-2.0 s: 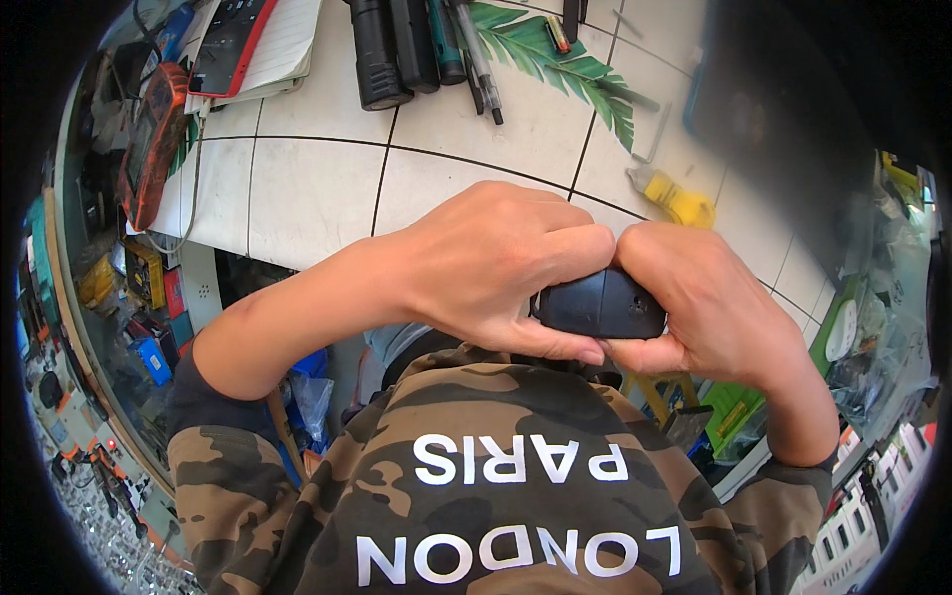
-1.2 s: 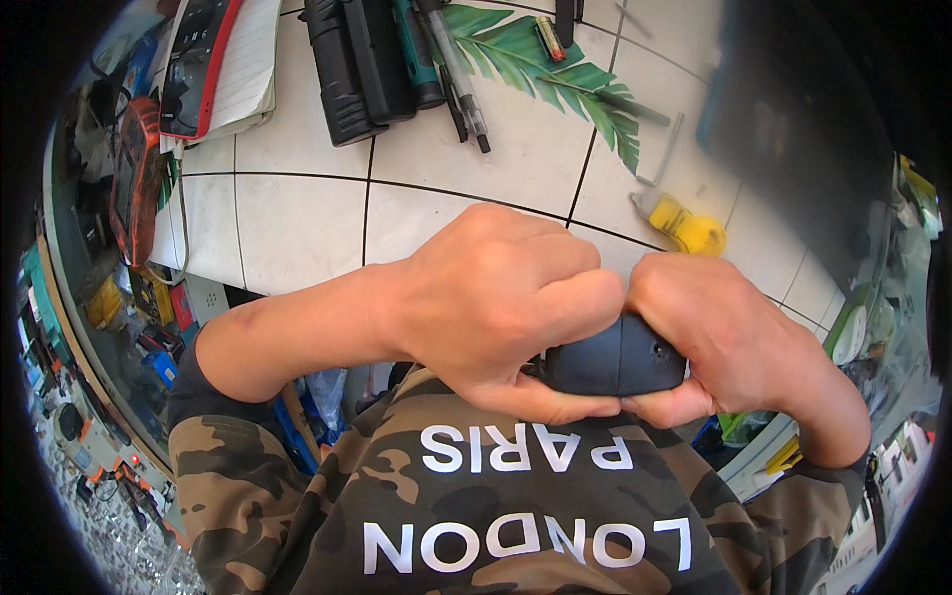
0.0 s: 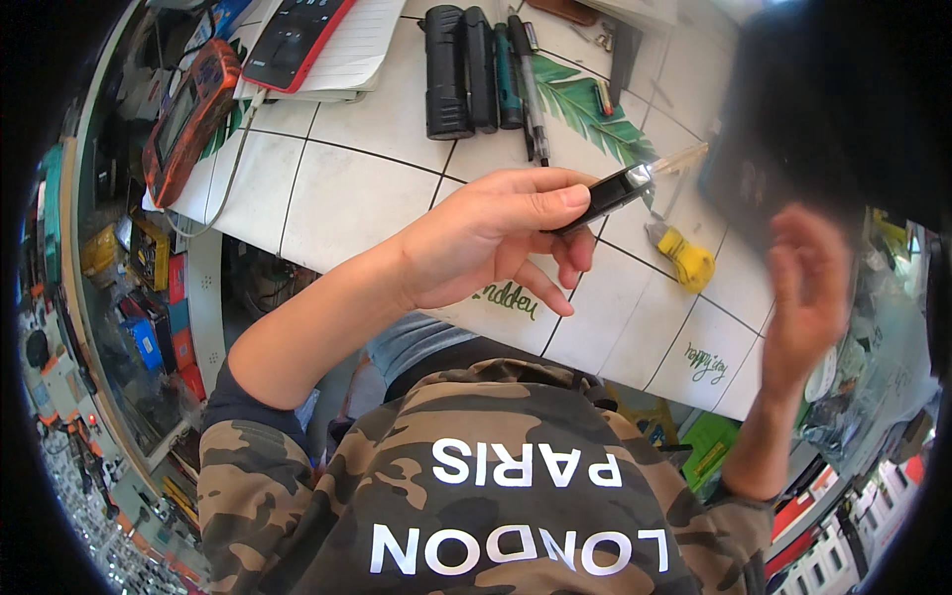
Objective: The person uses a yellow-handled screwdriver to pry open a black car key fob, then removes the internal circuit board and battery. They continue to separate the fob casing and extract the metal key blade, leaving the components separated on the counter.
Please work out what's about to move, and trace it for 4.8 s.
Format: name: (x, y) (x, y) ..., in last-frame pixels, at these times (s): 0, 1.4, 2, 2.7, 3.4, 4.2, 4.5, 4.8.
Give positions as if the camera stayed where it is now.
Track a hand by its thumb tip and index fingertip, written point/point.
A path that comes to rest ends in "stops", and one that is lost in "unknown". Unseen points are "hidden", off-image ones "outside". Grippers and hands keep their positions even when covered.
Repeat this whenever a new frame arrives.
black car key fob: (599, 198) (617, 217) (625, 264) (659, 234) (690, 235) (676, 247) (706, 238) (656, 196)
stubby yellow-handled screwdriver: (681, 256) (708, 289) (693, 258) (681, 162) (709, 160) (713, 189) (748, 170) (745, 226)
metal key blade with chrome hinge: (669, 162) (661, 152) (692, 209) (729, 200) (726, 195) (766, 224) (800, 258) (674, 102)
left hand: (593, 187)/(616, 213) (610, 207)/(634, 189) (620, 221)/(658, 259) (631, 175)/(642, 200) (691, 212)/(736, 156) (762, 131)/(784, 99) (686, 168)/(686, 260) (649, 159)/(665, 173)
right hand: (752, 244)/(785, 195) (680, 296)/(694, 258) (676, 283)/(678, 201) (679, 238)/(652, 194) (751, 222)/(686, 166) (714, 262)/(674, 203) (729, 286)/(715, 196) (727, 226)/(734, 167)

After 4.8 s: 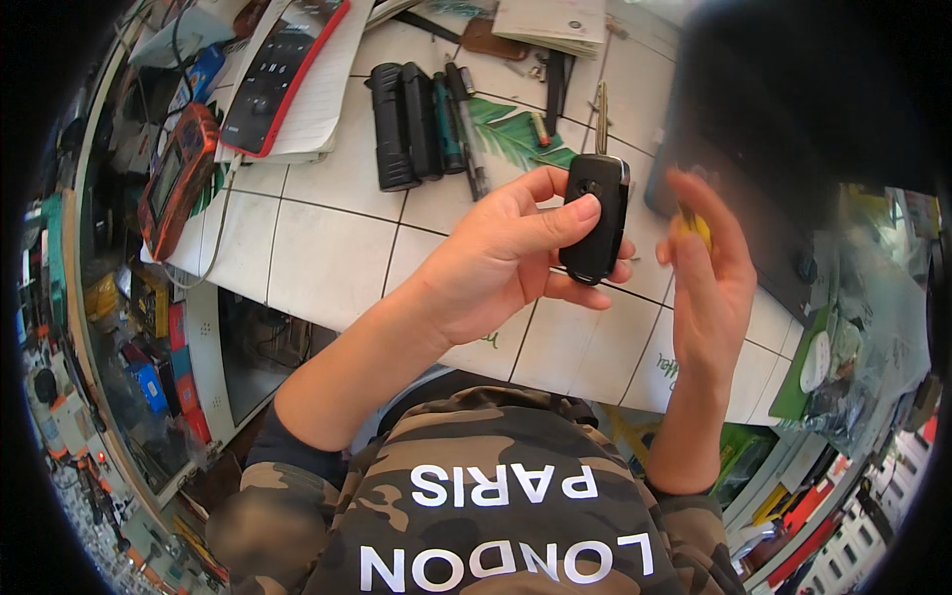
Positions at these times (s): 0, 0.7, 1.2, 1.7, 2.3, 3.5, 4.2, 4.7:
black car key fob: (593, 217) (547, 233) (553, 225) (538, 227) (513, 214) (522, 215) (546, 221) (546, 232)
stubby yellow-handled screwdriver: (693, 231) (640, 295) (640, 278) (678, 294) (689, 294) (687, 295) (688, 300) (643, 290)
metal key blade with chrome hinge: (601, 122) (572, 147) (573, 143) (565, 141) (531, 131) (535, 132) (561, 147) (572, 153)
left hand: (578, 184)/(605, 193) (531, 172)/(587, 200) (533, 194)/(580, 187) (504, 185)/(569, 180) (489, 153)/(592, 187) (494, 154)/(589, 184) (534, 185)/(574, 193) (534, 191)/(576, 202)
right hand: (672, 234)/(677, 174) (610, 295)/(637, 265) (619, 279)/(636, 250) (660, 297)/(681, 266) (675, 290)/(687, 272) (672, 288)/(683, 269) (673, 292)/(683, 272) (622, 293)/(639, 263)

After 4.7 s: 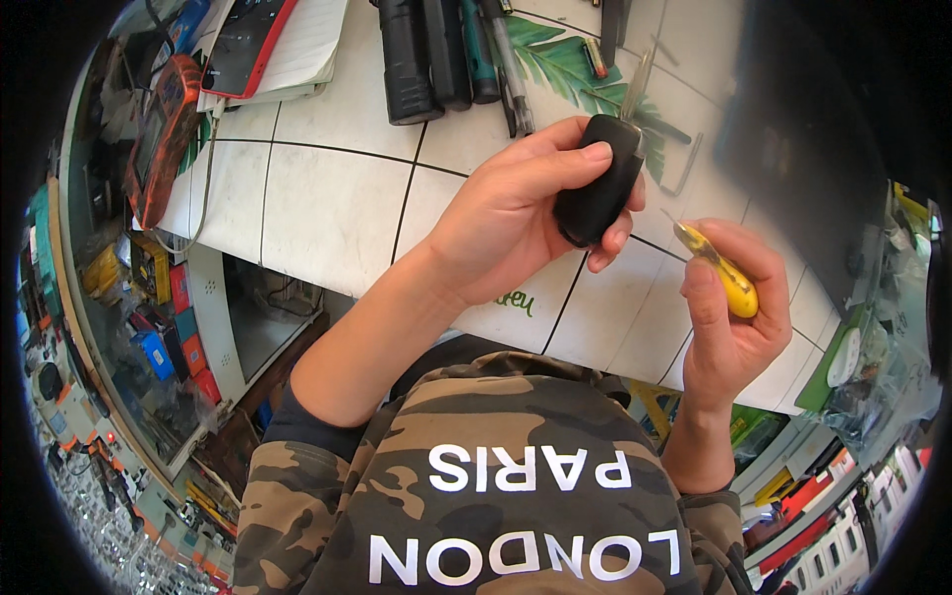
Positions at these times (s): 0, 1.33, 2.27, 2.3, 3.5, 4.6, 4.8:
black car key fob: (599, 181) (680, 248) (726, 229) (725, 230) (605, 188) (635, 205) (632, 204)
stubby yellow-handled screwdriver: (720, 271) (783, 285) stops
tiny silver screw: (696, 224) (696, 224) (696, 224) (696, 224) (696, 224) (682, 231) (646, 205)
metal key blade with chrome hinge: (637, 89) (726, 139) (725, 225) (724, 226) (594, 74) (675, 144) (677, 151)
left hand: (589, 130)/(637, 149) (625, 100)/(633, 56) (657, 276)/(699, 273) (656, 277)/(699, 273) (626, 168)/(624, 158) (651, 239)/(643, 222) (651, 236)/(646, 223)
right hand: (683, 265)/(706, 232) (713, 209)/(678, 165) (771, 190)/(718, 171) (771, 191)/(718, 168) (620, 290)/(626, 252) (675, 231)/(696, 219) (635, 210)/(660, 205)

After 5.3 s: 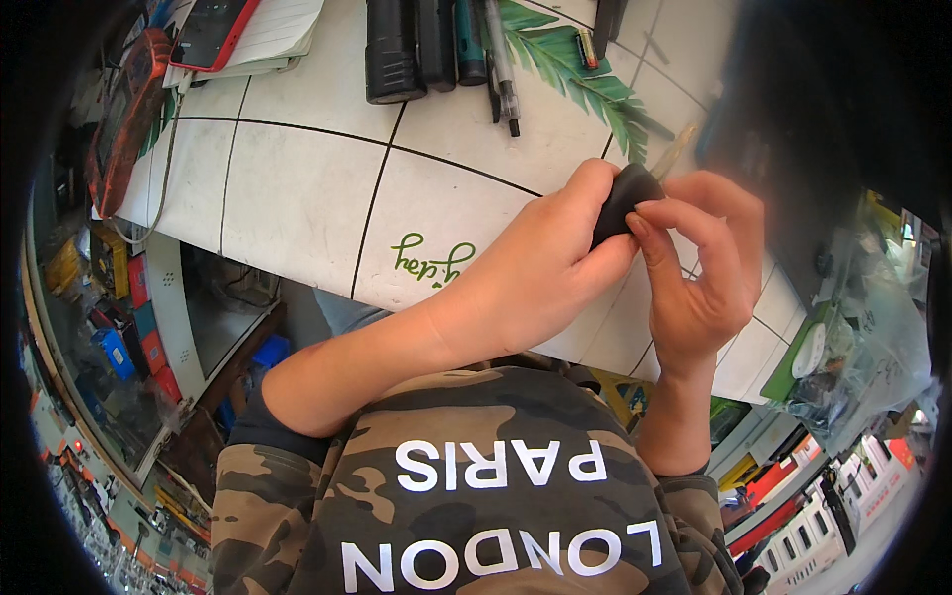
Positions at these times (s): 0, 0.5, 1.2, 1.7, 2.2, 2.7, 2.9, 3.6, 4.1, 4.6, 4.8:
black car key fob: (625, 204) (606, 198) (575, 150) (583, 151) (598, 154) (605, 158) (615, 165) (620, 150) (641, 154) (634, 142) (630, 135)
thin black precision screwdriver: (650, 125) (663, 160) (682, 227) (676, 236) (678, 229) (669, 238) (665, 225) (657, 220) (654, 219) (653, 200) (641, 187)
tiny silver screw: (632, 211) (616, 198) (583, 151) (593, 160) hidden hidden hidden hidden hidden hidden hidden
metal key blade with chrome hinge: (671, 155) (656, 142) (613, 82) (626, 90) (638, 98) (648, 107) (655, 118) (665, 108) (692, 119) (675, 104) (683, 105)
left hand: (630, 239)/(628, 210) (620, 230)/(612, 215) (593, 180)/(568, 165) (601, 184)/(568, 159) (599, 193)/(580, 157) (600, 195)/(586, 153) (606, 202)/(593, 168) (599, 198)/(592, 157) (605, 183)/(608, 154) (601, 180)/(604, 148) (602, 168)/(603, 134)
right hand: (630, 219)/(654, 206) (720, 184)/(732, 152) (658, 225)/(688, 205) (652, 223)/(676, 211) (637, 227)/(677, 222) (629, 224)/(674, 240) (647, 220)/(688, 240) (640, 237)/(646, 264) (674, 216)/(669, 229) (670, 206)/(664, 221) (650, 193)/(653, 190)

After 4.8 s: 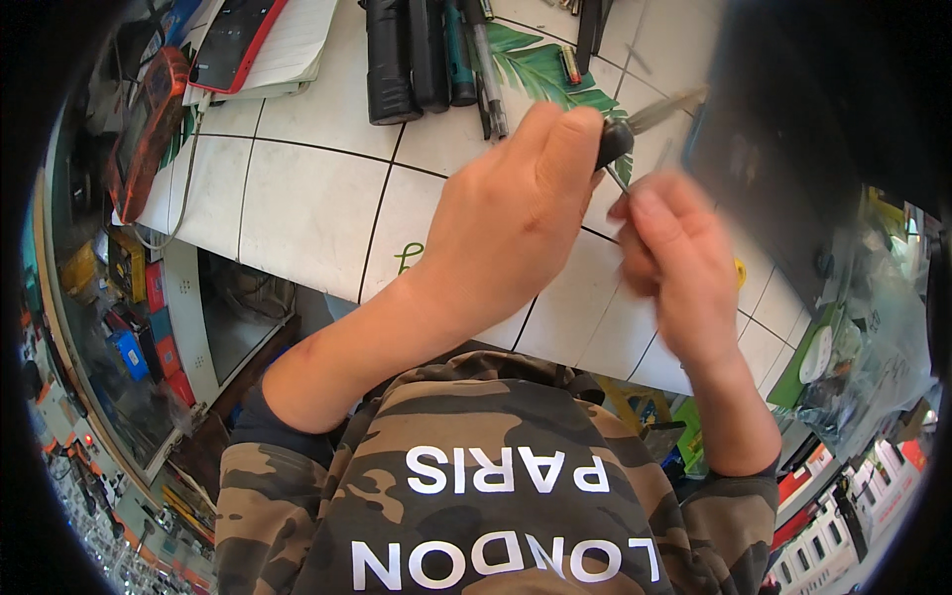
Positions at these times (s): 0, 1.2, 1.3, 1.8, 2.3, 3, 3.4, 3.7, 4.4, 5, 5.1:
black car key fob: (613, 144) (619, 160) (613, 162) (561, 190) (635, 212) (591, 303) (596, 337) (596, 381) (604, 403) (611, 422) (610, 425)
tiny silver screw: hidden hidden hidden (571, 161) (595, 220) (622, 302) (626, 341) (629, 379) (629, 405) (644, 415) (643, 420)
metal key blade with chrome hinge: (662, 112) (664, 120) (661, 127) (617, 116) hidden hidden hidden hidden hidden hidden hidden
left hand: (589, 178)/(586, 145) (585, 203)/(583, 175) (590, 191)/(587, 162) (540, 130)/(608, 173) (604, 190)/(610, 178) (556, 330)/(578, 260) (559, 366)/(563, 318) (565, 403)/(564, 353) (576, 425)/(560, 369) (589, 439)/(569, 371) (588, 449)/(566, 376)
right hand: (634, 199)/(638, 196) (635, 213)/(637, 213) (629, 211)/(632, 211) (643, 195)/(659, 124) (658, 231)/(657, 178) (592, 343)/(629, 297) (576, 405)/(622, 331) (590, 435)/(634, 361) (599, 438)/(646, 388) (615, 451)/(653, 400) (618, 454)/(649, 404)

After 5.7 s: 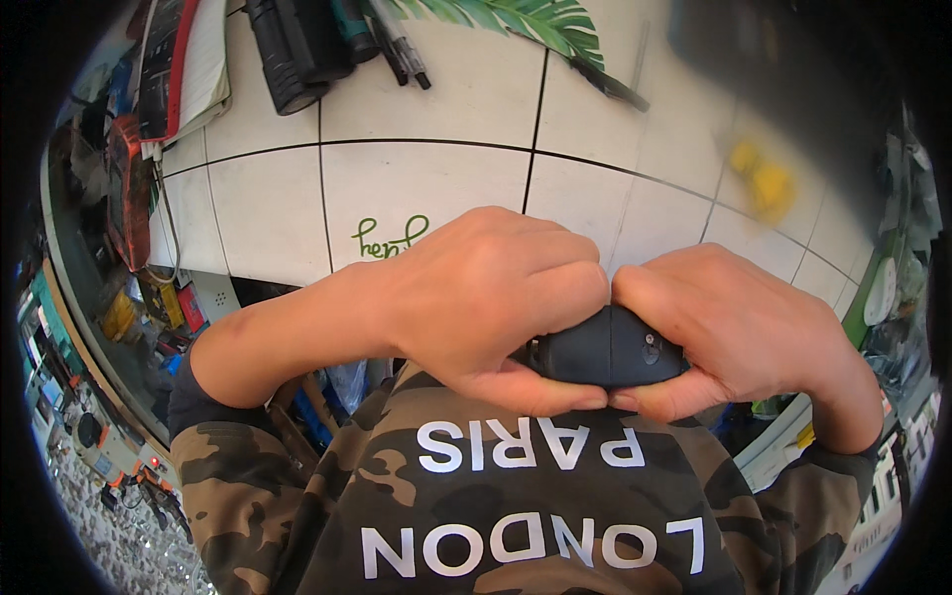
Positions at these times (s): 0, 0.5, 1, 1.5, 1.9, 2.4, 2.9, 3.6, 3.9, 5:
black car key fob: (607, 348) (618, 240) (551, 136) (543, 141) (557, 157) (566, 154) (577, 157) (584, 156) (581, 157) (496, 166)
stubby yellow-handled screwdriver: (763, 178) (760, 182) (758, 185) (731, 263) (707, 249) (713, 243) (700, 247) (699, 227) (707, 242) (720, 189)
tiny silver screw: (650, 339) (651, 229) hidden hidden hidden hidden hidden hidden hidden hidden
metal key blade with chrome hinge: hidden hidden (584, 23) (567, 21) (572, 29) (582, 33) (593, 41) (616, 50) (621, 43) (657, 196)
left hand: (579, 394)/(545, 310) (625, 274)/(613, 249) (504, 57)/(619, 118) (499, 61)/(586, 115) (516, 66)/(606, 129) (558, 64)/(605, 128) (577, 80)/(617, 146) (581, 83)/(633, 126) (568, 59)/(616, 134) (533, 227)/(564, 133)
right hand: (634, 406)/(658, 328) (655, 308)/(675, 204) (738, 204)/(748, 137) (702, 249)/(688, 203) (667, 225)/(669, 189) (670, 216)/(674, 185) (658, 219)/(665, 189) (644, 216)/(655, 180) (674, 237)/(687, 197) (602, 254)/(662, 222)

